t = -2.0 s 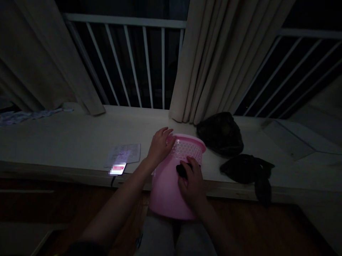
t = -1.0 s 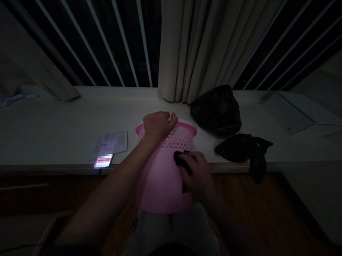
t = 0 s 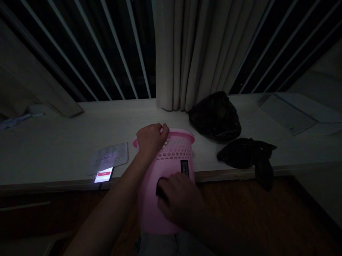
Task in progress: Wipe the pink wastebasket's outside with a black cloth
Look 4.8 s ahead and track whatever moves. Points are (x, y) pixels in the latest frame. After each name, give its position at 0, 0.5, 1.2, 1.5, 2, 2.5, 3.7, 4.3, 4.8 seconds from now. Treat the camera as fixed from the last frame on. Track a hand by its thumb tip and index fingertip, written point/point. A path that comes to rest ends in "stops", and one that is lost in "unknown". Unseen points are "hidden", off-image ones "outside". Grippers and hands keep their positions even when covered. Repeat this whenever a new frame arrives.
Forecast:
black cloth: (161, 189) (181, 169) (187, 168) (177, 182) (171, 189) (170, 188) (183, 167) (172, 178) (179, 176)
right hand: (166, 187)/(166, 183) (173, 177)/(171, 173) (179, 177)/(176, 172) (178, 178)/(176, 174) (176, 180)/(173, 176) (175, 181)/(173, 178) (181, 184)/(171, 167) (169, 192)/(166, 173) (172, 190)/(174, 169)

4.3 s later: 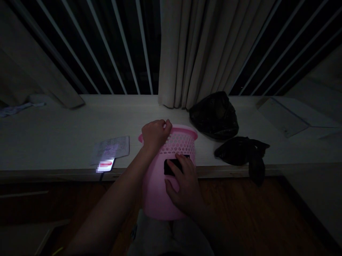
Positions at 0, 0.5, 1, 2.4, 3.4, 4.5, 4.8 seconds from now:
black cloth: (173, 167) (179, 167) (171, 175) (183, 168) (178, 166) (181, 166) (178, 164)
right hand: (169, 179)/(167, 162) (172, 178)/(174, 160) (170, 186)/(172, 163) (184, 175)/(175, 166) (178, 179)/(170, 166) (180, 181)/(173, 176) (173, 186)/(171, 170)

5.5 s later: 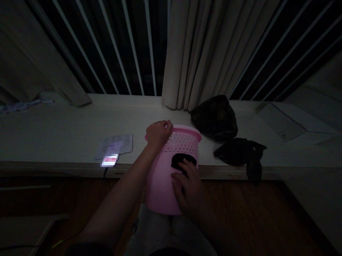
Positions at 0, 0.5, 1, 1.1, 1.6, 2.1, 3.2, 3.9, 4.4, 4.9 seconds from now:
left hand: (168, 121)/(167, 129) (166, 122)/(166, 130) (184, 122)/(177, 126) (184, 122)/(176, 127) (183, 121)/(176, 126) (182, 121)/(175, 126) (177, 121)/(171, 126) (173, 122)/(169, 127) (180, 122)/(173, 127) (183, 120)/(176, 126)
right hand: (174, 184)/(171, 178) (179, 179)/(172, 175) (179, 176)/(174, 175) (179, 174)/(175, 173) (176, 173)/(170, 171) (179, 173)/(174, 170) (180, 173)/(175, 169) (182, 175)/(179, 172) (179, 176)/(175, 171) (178, 173)/(174, 170)

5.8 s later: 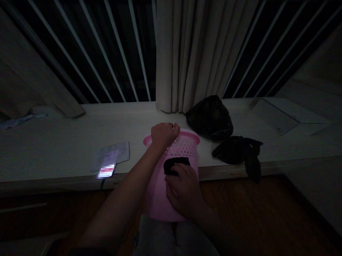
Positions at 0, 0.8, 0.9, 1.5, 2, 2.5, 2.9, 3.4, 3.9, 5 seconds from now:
black cloth: (174, 165) (176, 165) (178, 164) (173, 167) (170, 166) (169, 170) (173, 166) (185, 165) (193, 166) (192, 169)
right hand: (171, 181)/(166, 178) (170, 178)/(166, 174) (172, 178)/(168, 173) (173, 181)/(165, 167) (167, 182)/(161, 167) (166, 184)/(161, 168) (174, 179)/(167, 164) (181, 176)/(178, 161) (190, 176)/(187, 159) (189, 179)/(188, 163)

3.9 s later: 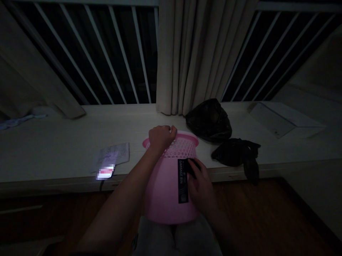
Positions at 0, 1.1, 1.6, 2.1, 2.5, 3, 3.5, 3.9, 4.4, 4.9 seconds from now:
black cloth: (192, 168) (191, 171) (179, 172) (189, 171) (184, 173) (188, 173) (190, 177) (190, 182) stops
right hand: (189, 177)/(186, 161) (188, 181)/(187, 164) (182, 184)/(175, 169) (188, 180)/(188, 164) (179, 183)/(179, 167) (187, 182)/(186, 166) (182, 194)/(187, 170) (181, 202)/(186, 174) stops

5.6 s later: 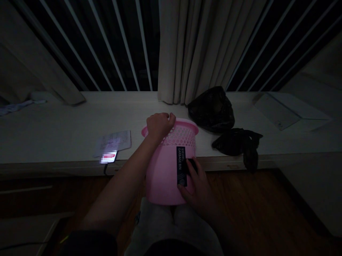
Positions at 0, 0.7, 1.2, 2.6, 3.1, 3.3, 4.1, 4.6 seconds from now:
pink plastic wastebasket: (170, 162) (170, 161) (170, 161) (171, 161) (171, 161) (170, 162) (164, 165) (172, 167)
black cloth: (191, 167) (191, 167) (190, 167) (186, 195) (187, 194) (181, 199) (175, 204) (182, 214)
left hand: (171, 113)/(167, 119) (171, 113)/(166, 119) (171, 113)/(166, 119) (171, 113)/(167, 119) (171, 113)/(168, 119) (171, 114)/(168, 119) (164, 115)/(162, 123) (169, 116)/(165, 122)
right hand: (180, 184)/(187, 160) (180, 184)/(187, 160) (182, 183)/(187, 161) (183, 196)/(179, 191) (184, 195)/(179, 189) (180, 198)/(176, 192) (180, 214)/(171, 205) (187, 218)/(177, 212)

